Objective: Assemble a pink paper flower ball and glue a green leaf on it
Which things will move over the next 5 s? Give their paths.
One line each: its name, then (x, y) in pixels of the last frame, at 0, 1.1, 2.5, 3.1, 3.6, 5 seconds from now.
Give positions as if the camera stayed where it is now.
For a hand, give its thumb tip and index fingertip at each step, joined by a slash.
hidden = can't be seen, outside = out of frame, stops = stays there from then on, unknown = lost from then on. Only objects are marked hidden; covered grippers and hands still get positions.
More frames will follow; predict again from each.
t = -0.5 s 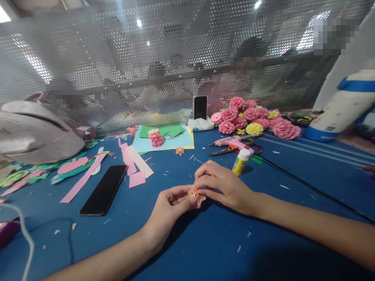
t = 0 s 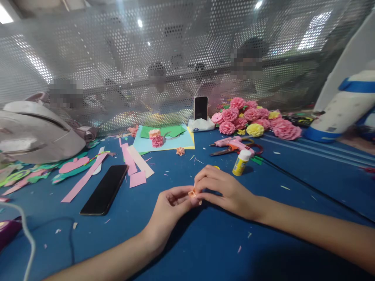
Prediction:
small peach paper flower: (195, 196) (193, 195) (191, 194) (189, 195) (187, 196) (185, 195)
right hand: (198, 196)/(198, 197) (201, 192)/(196, 192) (200, 185)/(198, 185) (198, 194)/(194, 192) (197, 195)/(193, 196) (197, 196)/(190, 198)

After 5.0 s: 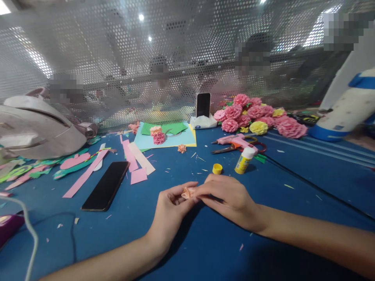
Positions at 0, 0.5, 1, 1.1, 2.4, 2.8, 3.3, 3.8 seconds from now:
small peach paper flower: (187, 193) (199, 195) (194, 192) (194, 192) (195, 193) (194, 193) stops
left hand: (204, 195)/(200, 184) (203, 191)/(209, 190) (199, 189)/(204, 185) (200, 190)/(204, 185) (201, 190)/(205, 185) (201, 191)/(204, 184) stops
right hand: (200, 194)/(192, 196) (201, 186)/(197, 183) (203, 189)/(196, 189) (201, 191)/(196, 190) (204, 187)/(199, 187) (201, 191)/(199, 192) (199, 189)/(198, 190) (200, 191)/(202, 195)

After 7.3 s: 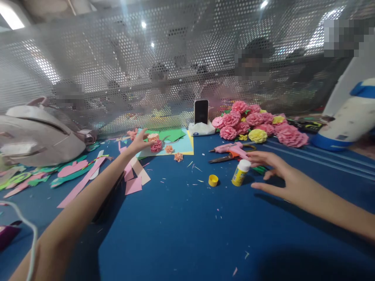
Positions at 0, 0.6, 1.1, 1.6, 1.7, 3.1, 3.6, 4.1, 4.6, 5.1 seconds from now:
yellow glue stick: (241, 173) (213, 148) (189, 136) stops
pink hot glue gun: (233, 149) (233, 149) (233, 149) (233, 149) (233, 149) (235, 150) (244, 138) (240, 155) (203, 170) (187, 168)
peach folded paper flower: (153, 137) (149, 138) (154, 159) (157, 174) (155, 173) (148, 170) stops
large pink folded paper flower: (156, 147) (153, 146) (156, 168) (159, 183) (158, 182) (162, 186) (176, 212) (190, 223) (189, 225) (189, 228)
pink folded paper flower: hidden hidden (156, 146) (156, 146) (154, 147) (183, 179) stops
light pink folded paper flower: hidden hidden (155, 165) (158, 180) (157, 179) hidden (140, 177) stops
left hand: (154, 136)/(152, 131) (152, 137)/(150, 131) (159, 172)/(156, 146) (162, 188)/(158, 159) (159, 184)/(157, 159) (159, 190)/(166, 165) (170, 219)/(176, 184) (183, 228)/(191, 201) (221, 200)/(223, 214) (193, 189)/(200, 212)
right hand: (249, 182)/(245, 156) (209, 154)/(207, 149) (184, 138)/(185, 134) (153, 143)/(151, 136) (151, 150)/(151, 145) (233, 157)/(247, 161) (242, 143)/(239, 148) (242, 160)/(252, 175) (202, 181)/(193, 195) (198, 185)/(192, 176)

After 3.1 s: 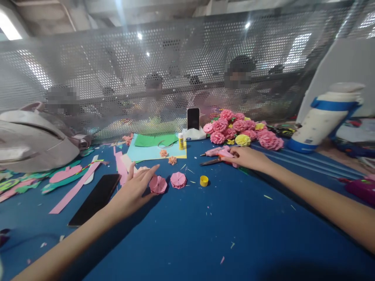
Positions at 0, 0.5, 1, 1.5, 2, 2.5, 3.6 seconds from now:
pink hot glue gun: (223, 153) (229, 142) (224, 156) (192, 169) (178, 167) (175, 171) (171, 171)
large pink folded paper flower: (158, 185) (171, 207) (183, 214) (182, 216) (181, 217) hidden hidden
left hand: (155, 190)/(161, 167) (165, 215)/(171, 182) (177, 221)/(183, 196) (207, 191)/(210, 205) (185, 184)/(191, 204) (181, 194)/(187, 214) (180, 196)/(190, 212)
right hand: (221, 159)/(233, 162) (228, 146)/(226, 150) (226, 160)/(235, 173) (193, 178)/(185, 191) (190, 182)/(184, 175) (190, 111)/(196, 106) (201, 118)/(199, 115)

